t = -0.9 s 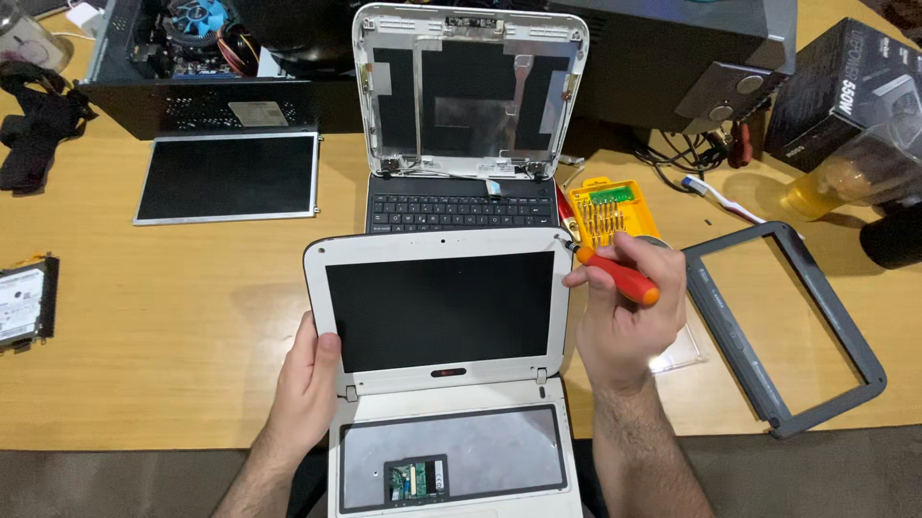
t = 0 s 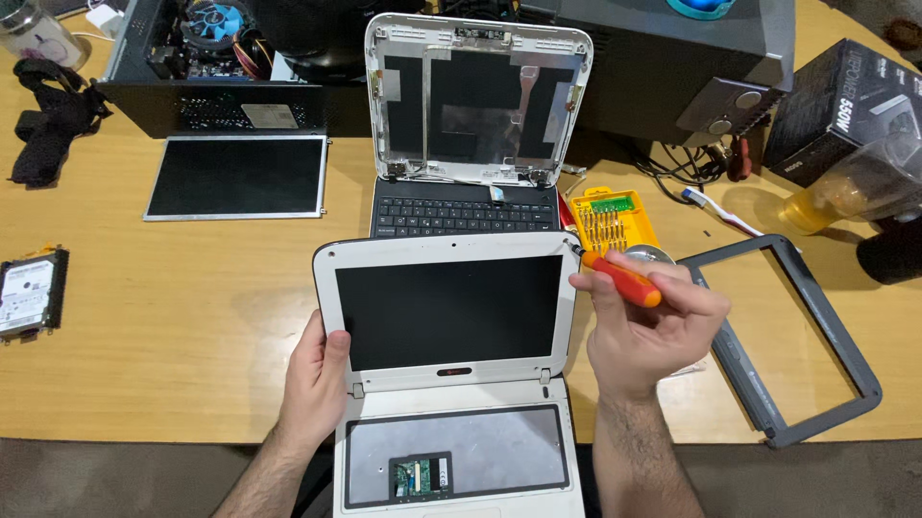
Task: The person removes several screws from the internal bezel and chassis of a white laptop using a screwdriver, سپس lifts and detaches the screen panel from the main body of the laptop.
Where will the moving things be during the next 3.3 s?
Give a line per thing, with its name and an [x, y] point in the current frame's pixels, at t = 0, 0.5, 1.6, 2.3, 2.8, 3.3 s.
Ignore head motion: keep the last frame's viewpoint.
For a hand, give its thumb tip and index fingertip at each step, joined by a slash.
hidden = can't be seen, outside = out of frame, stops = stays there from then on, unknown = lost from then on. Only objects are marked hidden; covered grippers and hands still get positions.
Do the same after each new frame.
right hand: [596, 271]/[658, 279] [620, 290]/[621, 263] [650, 310]/[634, 277] [663, 307]/[649, 273] [660, 316]/[660, 283] [666, 310]/[648, 272]

